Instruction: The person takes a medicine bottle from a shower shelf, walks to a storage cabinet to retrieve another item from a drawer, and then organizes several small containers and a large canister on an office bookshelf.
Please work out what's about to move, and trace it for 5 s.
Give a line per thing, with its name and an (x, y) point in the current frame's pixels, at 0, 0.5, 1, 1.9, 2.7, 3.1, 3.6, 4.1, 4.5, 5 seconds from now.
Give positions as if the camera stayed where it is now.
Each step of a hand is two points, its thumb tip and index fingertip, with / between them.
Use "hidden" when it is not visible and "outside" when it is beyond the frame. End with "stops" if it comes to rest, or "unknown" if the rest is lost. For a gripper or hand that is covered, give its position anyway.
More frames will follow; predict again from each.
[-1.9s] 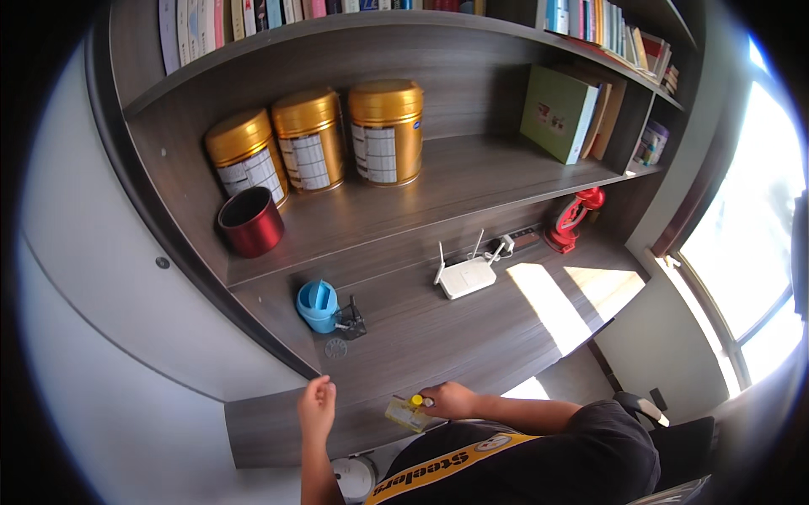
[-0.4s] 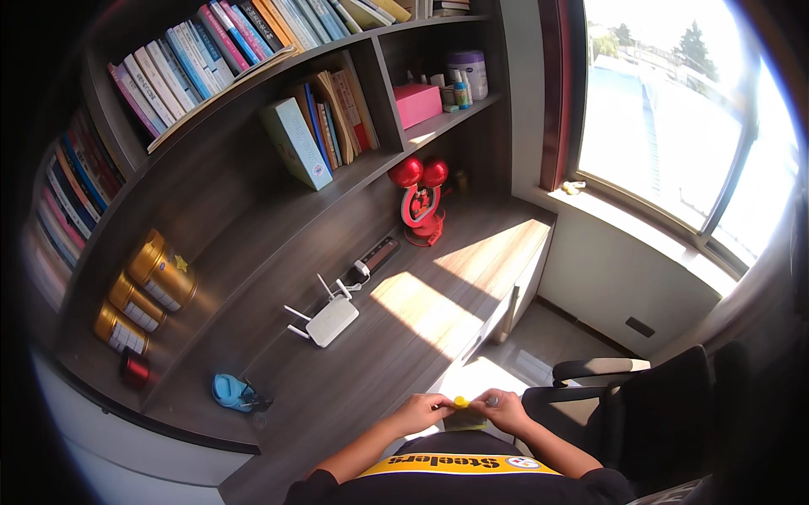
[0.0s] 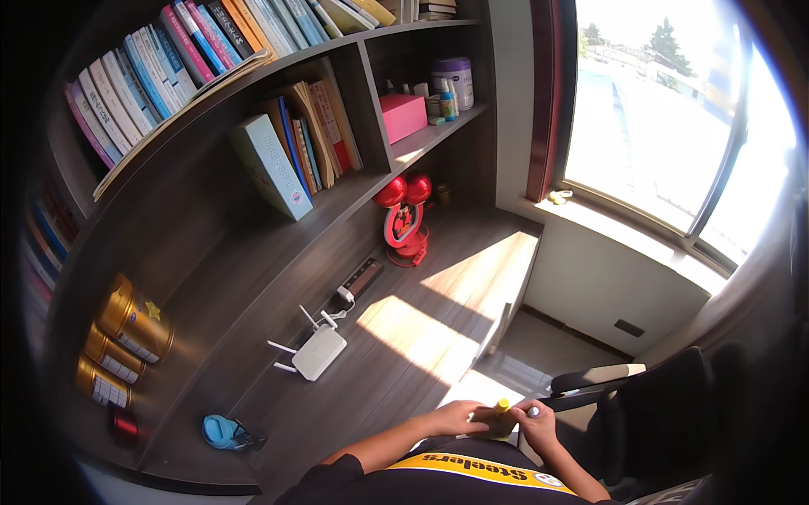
flat pouch with yellow cap: (493, 419) (471, 403) (454, 367) (444, 306) (458, 273) stops
thin tube with silver cap: (531, 412) (502, 391) (477, 329) (474, 235) (485, 218) stops
large pink box: (403, 116) (403, 116) (403, 116) (403, 116) (403, 116) (403, 116) (381, 117) stops
blue spray bottle with picture label: (447, 104) (447, 104) (447, 104) (447, 104) (447, 104) (447, 104) (447, 104) (446, 100) (444, 103) (366, 82)
slim white spray bottle: (454, 98) (454, 98) (454, 98) (454, 98) (454, 98) (454, 98) (454, 98) (454, 98) (448, 101) (379, 84)
left hand: (485, 427)/(489, 412) (454, 407)/(459, 398) (451, 371)/(447, 369) (451, 317)/(447, 321) (443, 276)/(438, 275) (418, 144)/(410, 129) (395, 134)/(391, 103) (453, 111)/(423, 102) (452, 110)/(436, 110) (370, 84)/(355, 87)
right hand: (512, 412)/(514, 412) (486, 390)/(489, 392) (479, 338)/(480, 329) (477, 243)/(472, 238) (494, 229)/(490, 218) (467, 143)/(463, 135) (416, 128)/(409, 110) (470, 92)/(470, 83) (453, 111)/(447, 96) (382, 85)/(380, 84)

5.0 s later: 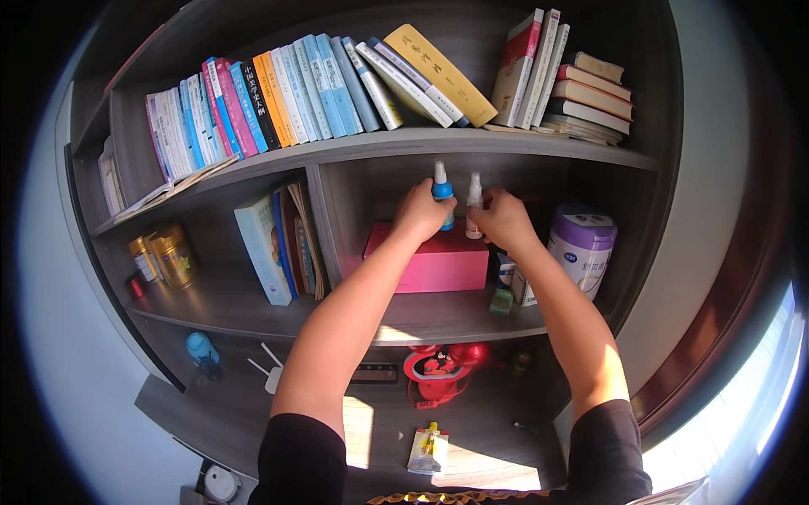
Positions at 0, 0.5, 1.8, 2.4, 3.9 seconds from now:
small white and orange carton: hidden hidden (528, 245) (517, 232) (459, 223)
white patterned square container: (523, 287) hidden (538, 280) (518, 270) (418, 206)
blue and white carton: (504, 269) (504, 269) hidden hidden (521, 274)
left hand: (454, 202)/(439, 196) (454, 200)/(445, 191) (544, 294)/(520, 262) (517, 278)/(496, 240) (509, 313)/(507, 287)
right hand: (471, 212)/(482, 206) (464, 214)/(472, 210) (534, 246)/(539, 228) (521, 227)/(527, 221) (523, 271)/(518, 248)

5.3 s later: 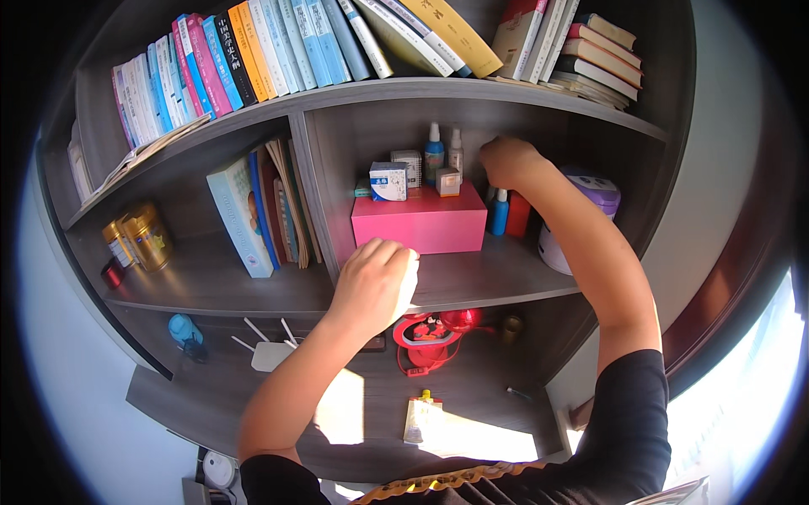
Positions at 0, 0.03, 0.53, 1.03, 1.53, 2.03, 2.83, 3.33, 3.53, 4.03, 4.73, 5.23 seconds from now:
plain blue spray bottle: (499, 213) (499, 213) (499, 211) (493, 186) (426, 173) (418, 172) stops
red plastic box: (518, 215) (518, 215) (518, 215) (518, 215) (516, 218) (513, 221) (425, 171) (370, 185) stops
white formula canister with purple lid: (580, 220) (580, 220) (580, 220) (580, 220) (580, 220) (580, 220) (580, 220) (580, 220) (580, 220) (578, 222) (555, 225) (515, 289)
left hand: (412, 269)/(412, 260) (415, 270)/(415, 262) (431, 285)/(432, 281) (431, 289)/(432, 288) (432, 289)/(432, 287) (429, 289)/(431, 283) (432, 289)/(430, 285) (430, 286)/(431, 280) (429, 286)/(430, 280) (468, 287)/(467, 273) (565, 275)/(530, 215) (502, 383)/(427, 286)
right hand: (488, 178)/(486, 166) (497, 186)/(495, 173) (495, 202)/(505, 172) (498, 163)/(502, 156) (422, 150)/(427, 134) (512, 214)/(520, 197) (435, 170)/(431, 143) (386, 173)/(380, 153) (505, 152)/(516, 125) (608, 210)/(624, 196) (574, 249)/(593, 217) (522, 375)/(554, 287)

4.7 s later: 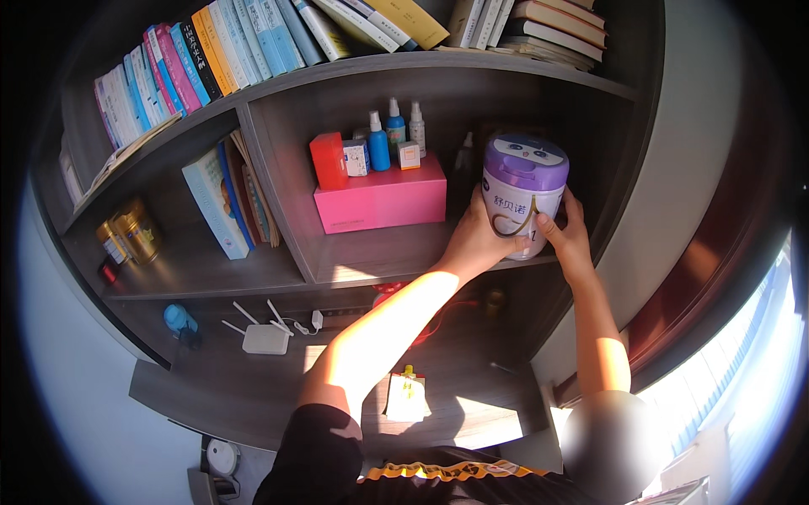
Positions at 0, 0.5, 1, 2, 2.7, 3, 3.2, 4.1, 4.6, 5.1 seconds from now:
white formula canister with purple lid: (522, 193) (448, 262) (251, 349) (221, 341) (217, 302) (214, 298) (209, 293) (198, 281) (190, 312) (183, 313)
left hand: (532, 243)/(494, 183) (457, 352)/(376, 254) (273, 403)/(228, 353) (221, 410)/(218, 358) (191, 367)/(236, 317) (188, 364)/(234, 313) (195, 366)/(226, 308) (214, 370)/(168, 316) (156, 349)/(193, 303) (154, 361)/(188, 304)
right hand: (540, 216)/(564, 184) (468, 343)/(508, 253) (281, 396)/(282, 321) (252, 365)/(255, 315) (267, 360)/(270, 287) (265, 354)/(272, 281) (267, 347)/(274, 275) (279, 254)/(229, 270) (188, 301)/(215, 263) (194, 312)/(203, 267)

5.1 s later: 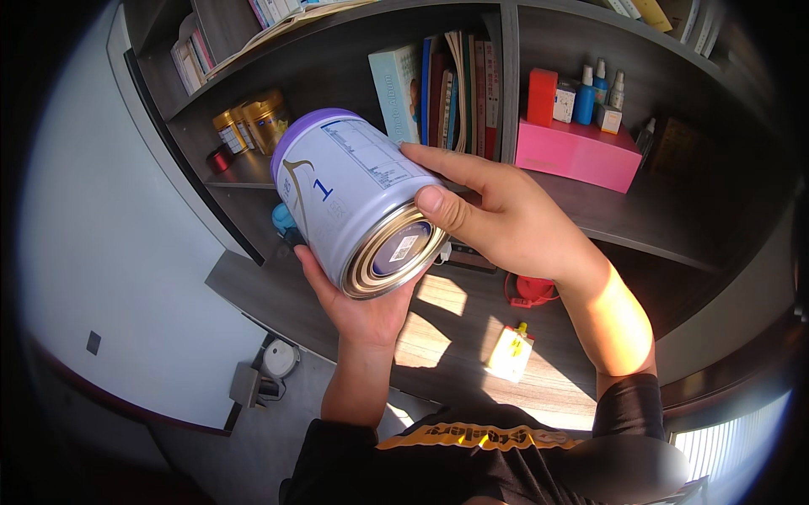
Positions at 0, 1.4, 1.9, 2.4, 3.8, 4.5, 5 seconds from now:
white formula canister with purple lid: (356, 203) (401, 213) (410, 212) (407, 225) (325, 204) (310, 211) (313, 210)
left hand: (292, 253)/(355, 196) (338, 270)/(373, 225) (332, 270)/(380, 227) (337, 287)/(377, 235) (269, 242)/(316, 208) (265, 242)/(317, 202) (268, 243)/(326, 201)
right hand: (418, 200)/(414, 155) (428, 284)/(484, 198) (433, 286)/(494, 204) (432, 293)/(490, 213) (361, 223)/(370, 168) (354, 201)/(352, 168) (362, 196)/(360, 163)

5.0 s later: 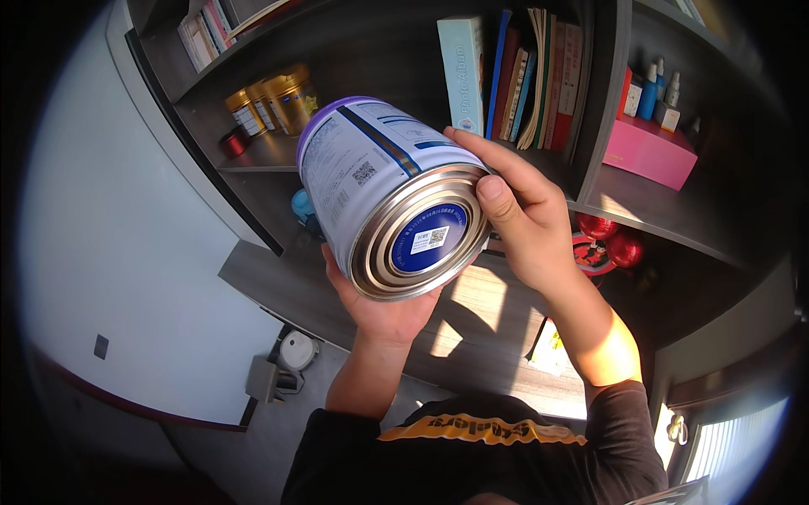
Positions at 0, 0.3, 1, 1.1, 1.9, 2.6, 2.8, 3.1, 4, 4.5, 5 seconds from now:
white formula canister with purple lid: (392, 197) (394, 198) (399, 196) (400, 197) (421, 196) (510, 218) (533, 229) (574, 238) (622, 218) (615, 239) (584, 352)
left hand: (323, 238)/(396, 186) (325, 239)/(399, 187) (327, 239)/(402, 189) (328, 239)/(403, 189) (345, 237)/(420, 189) (428, 267)/(488, 212) (449, 288)/(497, 228) (493, 291)/(542, 235) (547, 258)/(588, 214) (576, 330)/(587, 259) (579, 392)/(563, 308)

